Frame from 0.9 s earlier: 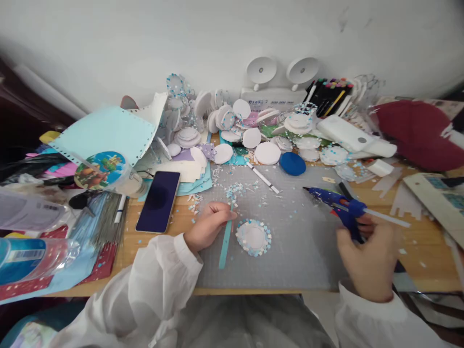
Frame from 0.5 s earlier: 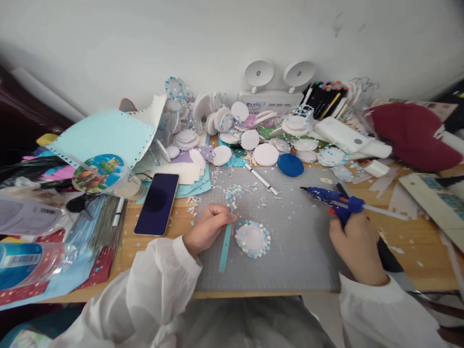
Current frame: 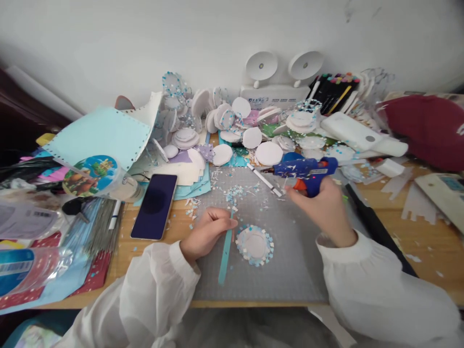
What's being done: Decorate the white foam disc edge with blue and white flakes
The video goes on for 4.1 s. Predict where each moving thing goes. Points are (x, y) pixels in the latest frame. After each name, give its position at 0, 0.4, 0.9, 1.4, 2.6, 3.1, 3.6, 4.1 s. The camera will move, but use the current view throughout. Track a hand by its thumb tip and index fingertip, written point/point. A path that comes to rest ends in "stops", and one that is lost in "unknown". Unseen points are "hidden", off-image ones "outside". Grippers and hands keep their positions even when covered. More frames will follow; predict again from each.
blue hot glue gun: (307, 170) (292, 182) (291, 183) (290, 183) (280, 195) stops
right hand: (286, 187)/(303, 189) (268, 205)/(291, 201) (271, 207)/(291, 199) (283, 200)/(287, 195) (277, 211)/(282, 204) stops

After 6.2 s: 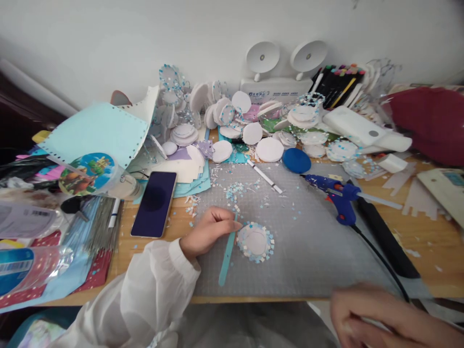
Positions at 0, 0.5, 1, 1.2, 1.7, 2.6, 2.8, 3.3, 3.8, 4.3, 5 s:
teal tweezers: (228, 254) (228, 254) (233, 253) (242, 251) (266, 225) (285, 214) (283, 216) (283, 216) (282, 214) (286, 205) (278, 210)
white foam disc with blue and white flake ring: (255, 242) (255, 242) (255, 242) (255, 242) (255, 242) (252, 234) (252, 235) (251, 235) (251, 233) (243, 224) (241, 222)
left hand: (242, 225)/(228, 240) (242, 225)/(228, 240) (243, 222)/(220, 235) (242, 217)/(222, 235) (242, 213)/(245, 233) (261, 263)/(259, 218) (261, 262)/(259, 219) (260, 262)/(258, 219) (261, 261)/(258, 217) (257, 246)/(247, 208) (259, 246)/(243, 210)

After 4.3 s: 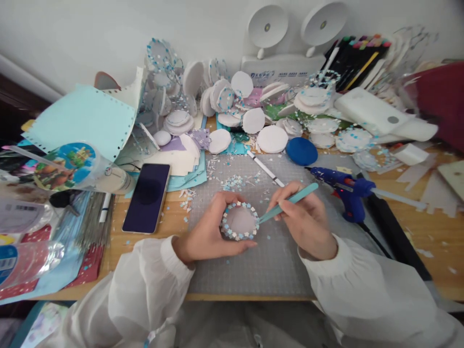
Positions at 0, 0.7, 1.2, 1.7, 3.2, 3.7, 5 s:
teal tweezers: (289, 202) (279, 208) (278, 206) (282, 204) (274, 204) stops
white foam disc with blue and white flake ring: (240, 221) (238, 219) (238, 219) (241, 219) (252, 234) stops
left hand: (254, 246)/(245, 204) (256, 245)/(241, 206) (256, 245)/(241, 205) (255, 240)/(244, 204) outside outside outside
right hand: (283, 202)/(282, 205) (269, 209)/(272, 202) (269, 208)/(274, 203) (274, 203)/(278, 199) (279, 290)/(270, 279) (266, 332)/(278, 316) (297, 309)/(278, 291)

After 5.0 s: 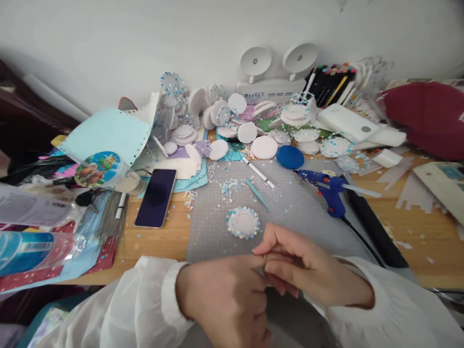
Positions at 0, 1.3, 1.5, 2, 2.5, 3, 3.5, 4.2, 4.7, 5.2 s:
teal tweezers: (257, 193) (252, 187) (252, 187) (272, 170) (276, 197) (267, 203) (273, 198) (281, 204) (275, 204) (268, 207)
white foam disc with blue and white flake ring: (243, 222) (243, 222) (243, 222) (242, 220) (240, 215) (233, 207) (236, 201) (234, 208) (234, 212) (233, 215)
left hand: (273, 332)/(245, 326) (240, 233)/(239, 201) (251, 253)/(253, 198) (250, 245)/(246, 208) (247, 238)/(247, 204) (245, 237)/(234, 186) (223, 193)/(238, 183) (224, 193)/(241, 191) (225, 193)/(246, 196) (225, 197)/(243, 198)
right hand: (268, 262)/(259, 259) (257, 193)/(259, 191) (255, 192)/(259, 192) (271, 181)/(273, 177) (259, 195)/(272, 206) (251, 201)/(254, 210) (258, 195)/(259, 205) (263, 200)/(263, 207) (258, 200)/(259, 210) (253, 207)/(256, 217)

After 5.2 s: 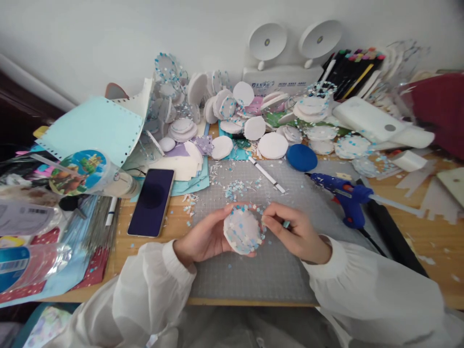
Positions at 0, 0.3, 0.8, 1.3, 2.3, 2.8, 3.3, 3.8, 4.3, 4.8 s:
teal tweezers: (286, 224) (284, 224) (286, 221) (285, 238) (295, 249) (285, 240) (283, 253) (290, 257) (282, 260) (285, 253)
left hand: (232, 206)/(252, 207) (230, 208)/(252, 210) (232, 216)/(252, 205) (240, 214)/(261, 238) (242, 227)/(251, 205) (251, 248)/(256, 209) (248, 241)/(252, 201) (247, 235)/(255, 207) (248, 244)/(256, 206) (248, 239)/(251, 214)
right hand: (265, 219)/(269, 232) (260, 219)/(264, 228) (257, 224)/(256, 208) (259, 228)/(247, 216) (261, 230)/(255, 223) (255, 232)/(249, 230) (260, 235)/(248, 234) (269, 229)/(254, 231) (262, 236)/(249, 241) (261, 235)/(255, 240)

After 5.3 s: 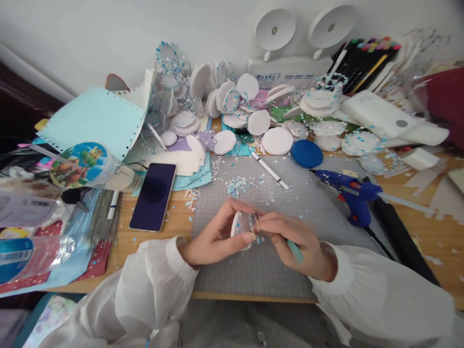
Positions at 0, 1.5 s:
teal tweezers: (294, 250) (301, 221)
left hand: (252, 239)/(257, 216) (228, 194)/(260, 202)
right hand: (266, 230)/(255, 236) (262, 220)/(261, 229)

